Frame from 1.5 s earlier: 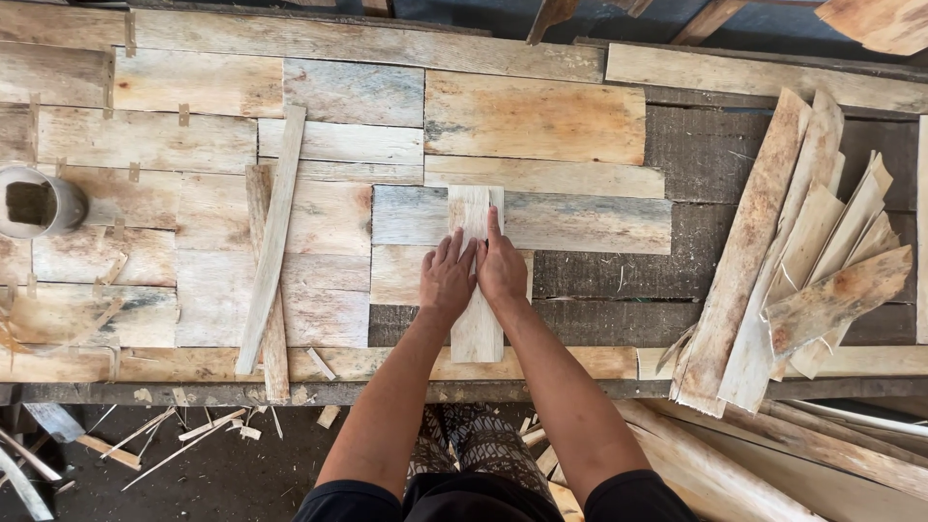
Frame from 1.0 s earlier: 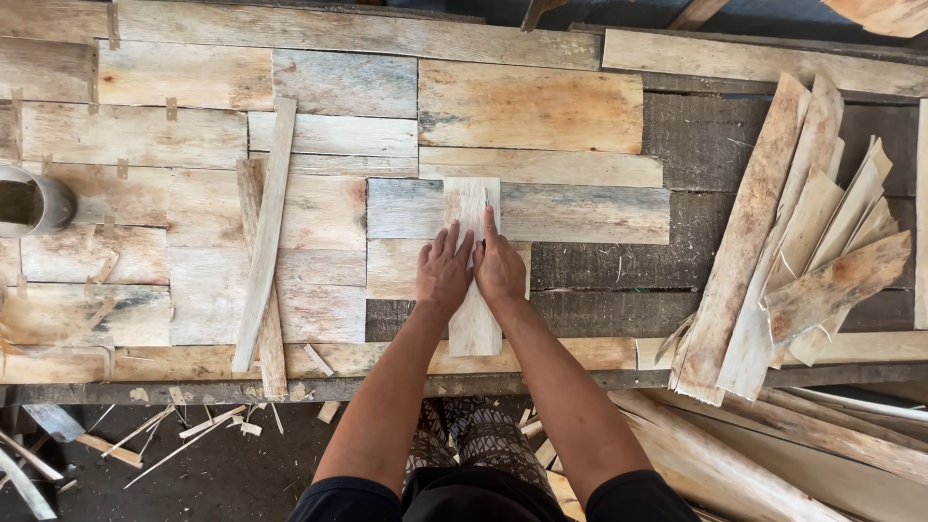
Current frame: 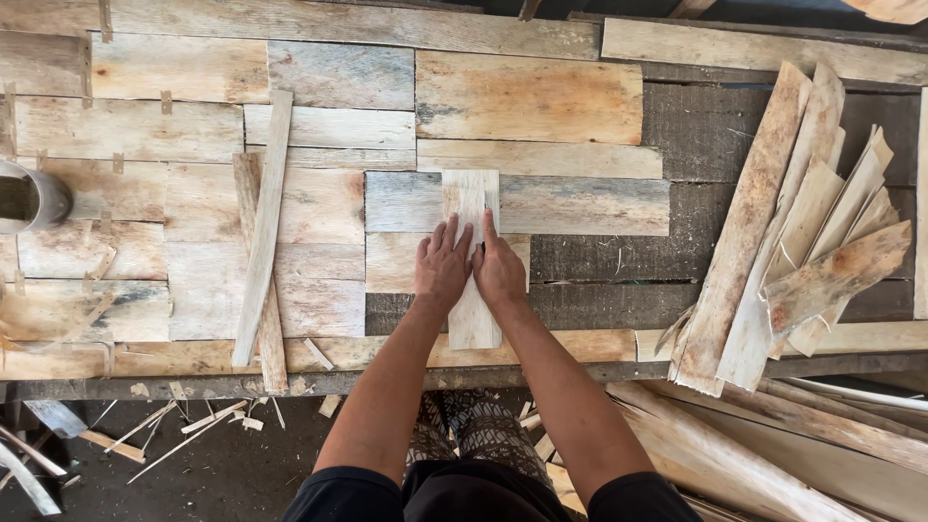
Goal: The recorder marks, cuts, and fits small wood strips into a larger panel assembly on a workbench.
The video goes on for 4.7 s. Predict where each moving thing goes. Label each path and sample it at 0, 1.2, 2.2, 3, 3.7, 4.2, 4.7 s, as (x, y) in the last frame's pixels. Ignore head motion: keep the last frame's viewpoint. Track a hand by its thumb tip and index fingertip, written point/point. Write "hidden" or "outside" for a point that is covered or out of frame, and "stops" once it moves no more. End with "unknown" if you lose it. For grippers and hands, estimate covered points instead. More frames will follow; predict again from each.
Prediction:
pale rectangular wood veneer piece: (471, 258) (471, 257) (473, 258) (475, 259) (477, 210) stops
red utility knife: (487, 213) (488, 231) (489, 249) (494, 265) (502, 212) (499, 199) (498, 201)
left hand: (473, 258)/(469, 223) (473, 261)/(468, 222) (475, 263)/(469, 224) (460, 273)/(441, 247) (460, 214)/(446, 193) (475, 236)/(471, 196) (475, 236)/(471, 197)
right hand: (479, 248)/(492, 209) (476, 264)/(492, 225) (479, 282)/(493, 244) (483, 296)/(499, 259) (488, 246)/(506, 205) (485, 229)/(506, 192) (484, 234)/(502, 195)

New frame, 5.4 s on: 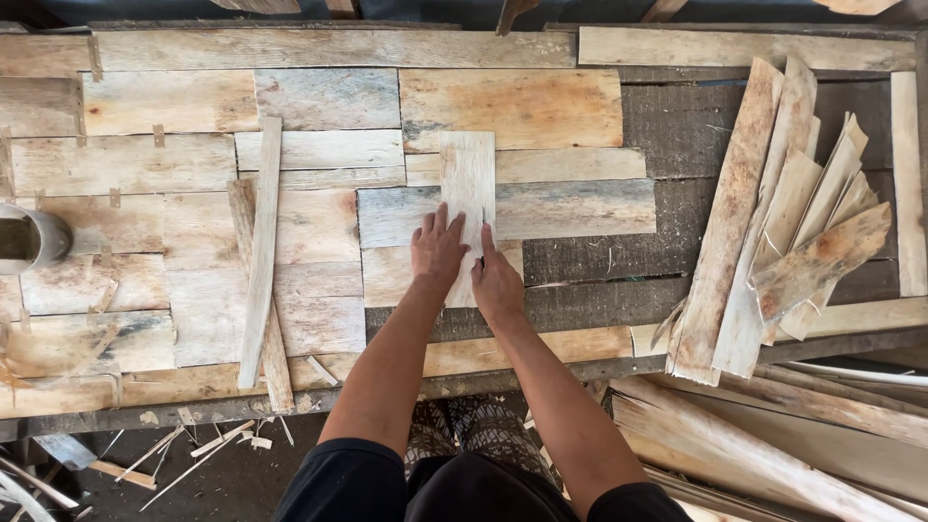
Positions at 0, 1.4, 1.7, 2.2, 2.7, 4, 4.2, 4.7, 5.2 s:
red utility knife: (484, 231) (487, 246) (489, 254) (487, 266) (487, 269) (489, 281) (488, 285) (487, 293) (488, 305)
left hand: (467, 250)/(461, 213) (466, 292)/(465, 252) (468, 293)/(466, 253) (468, 293)/(466, 253) (467, 295)/(465, 254) (461, 287)/(480, 243) (465, 283)/(479, 241) (461, 281)/(480, 239) (460, 274)/(480, 239)
right hand: (476, 263)/(490, 224) (478, 279)/(492, 239) (479, 285)/(493, 248) (478, 299)/(492, 261) (478, 301)/(494, 263) (478, 311)/(492, 276) (477, 316)/(491, 282) (477, 324)/(494, 289) (478, 335)/(492, 298)

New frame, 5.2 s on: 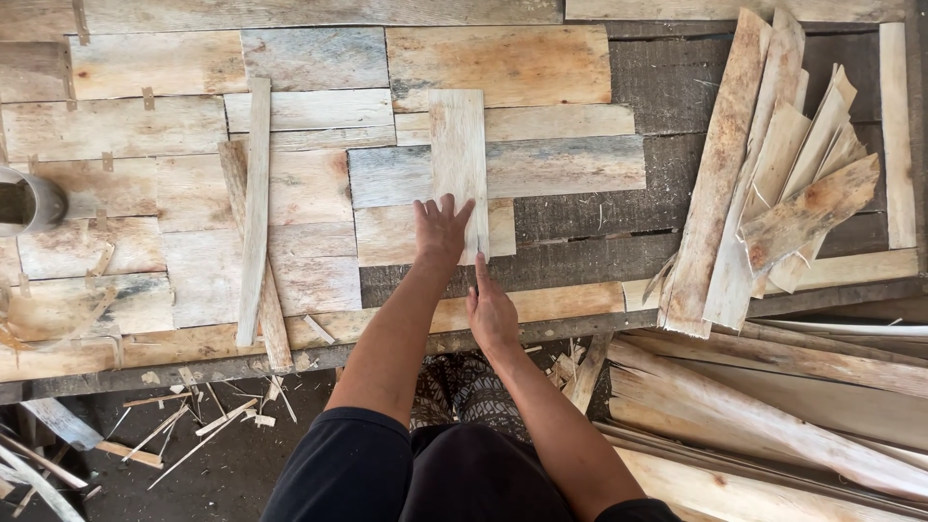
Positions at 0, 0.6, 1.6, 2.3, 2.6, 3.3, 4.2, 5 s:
pale rectangular wood veneer piece: (460, 177) (460, 175) (457, 182) (457, 179) (452, 180) (451, 182) (454, 193) (404, 260)
red utility knife: (480, 260) (480, 273) (493, 304) (491, 200) (479, 198) (506, 227) (498, 219) (468, 288)
thin pale wood offcut strip: hidden hidden hidden hidden hidden (489, 210) (574, 208) (574, 208)
left hand: (452, 232)/(470, 197) (453, 236)/(469, 197) (452, 233)/(462, 198) (453, 241)/(466, 201) (452, 239)/(466, 201) (453, 245)/(464, 201) (455, 237)/(444, 235) (462, 287)/(464, 289)
right hand: (470, 290)/(484, 253) (470, 303)/(484, 265) (484, 322)/(504, 284) (478, 216)/(492, 220) (470, 215)/(482, 214) (492, 245)/(499, 249) (481, 239)/(485, 235) (481, 306)/(471, 267)

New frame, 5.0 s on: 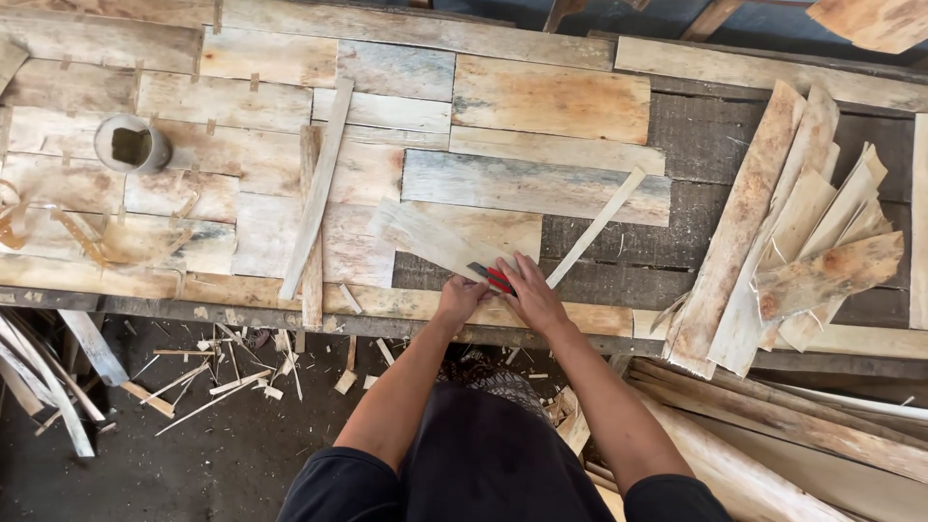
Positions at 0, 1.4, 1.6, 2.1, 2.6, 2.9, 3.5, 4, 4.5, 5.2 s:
pale rectangular wood veneer piece: (439, 245) (470, 274) stops
red utility knife: (493, 278) (519, 283) (519, 282) (524, 277) (526, 274) (546, 262) (533, 257) (444, 254) (425, 251) (423, 253)
left hand: (486, 281)/(488, 284) (458, 300)/(457, 268) (459, 300)/(455, 267) (457, 301)/(453, 268) stops
right hand: (501, 298)/(499, 259) (528, 302)/(522, 272) (527, 299)/(522, 271) (525, 296)/(530, 270) (524, 294)/(532, 271) (538, 278)/(549, 258) (533, 273)/(544, 252) (447, 263)/(441, 241) (431, 260)/(420, 240) (442, 265)/(419, 248)

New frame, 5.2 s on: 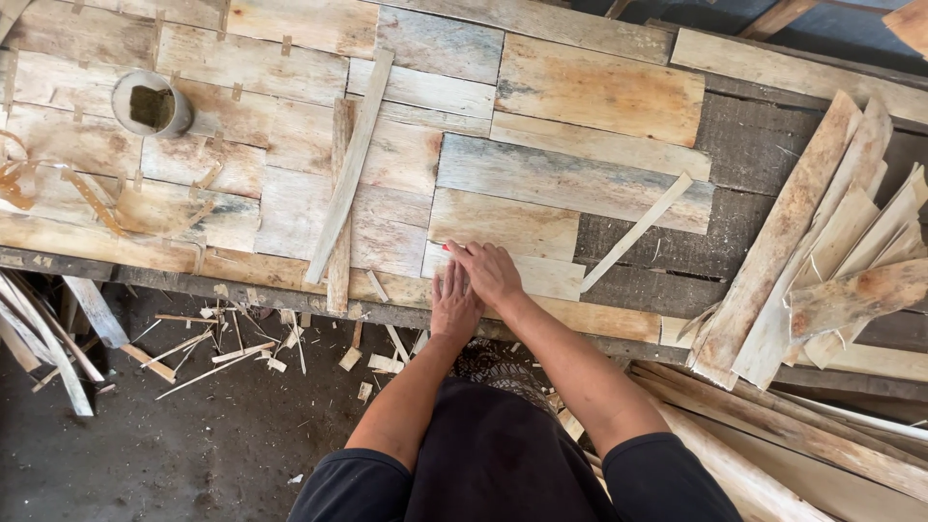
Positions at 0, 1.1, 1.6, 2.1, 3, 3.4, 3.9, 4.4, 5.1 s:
pale rectangular wood veneer piece: (503, 271) (501, 271) (499, 271) (501, 269) (530, 219) stops
red utility knife: (454, 248) (456, 247) (497, 254) (497, 250) (557, 201) (578, 190) (559, 164) stops
left hand: (482, 298)/(474, 267) (484, 299)/(475, 264) (486, 300)/(476, 265) (486, 300)/(475, 267) (518, 241)/(504, 210) (532, 207)/(540, 170) stops
right hand: (473, 261)/(450, 242) (470, 256)/(454, 238) (502, 263)/(506, 254) (502, 260)/(504, 250) (545, 212)/(550, 213) (566, 198)/(589, 175) (550, 181)/(573, 152) stops

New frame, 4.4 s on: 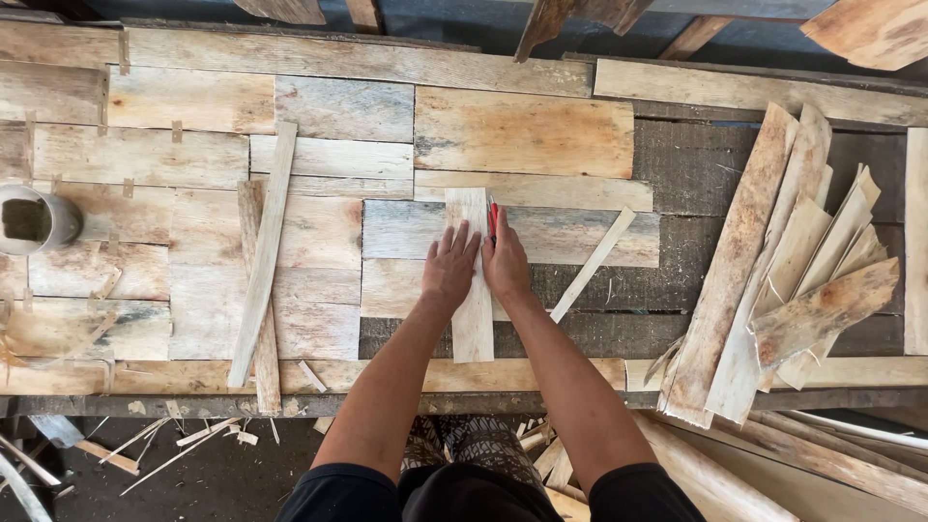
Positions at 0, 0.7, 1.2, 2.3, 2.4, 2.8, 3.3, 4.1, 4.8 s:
red utility knife: (493, 220) (492, 218) (490, 219) (490, 225) (489, 227) (490, 233) (491, 239) (492, 247) (492, 257)
right hand: (487, 238)/(507, 205) (482, 240)/(503, 205) (478, 241)/(500, 206) (482, 248)/(501, 210) (481, 249)/(502, 212) (479, 258)/(500, 220) (482, 262)/(501, 226) (484, 271)/(501, 232) (484, 280)/(500, 241)

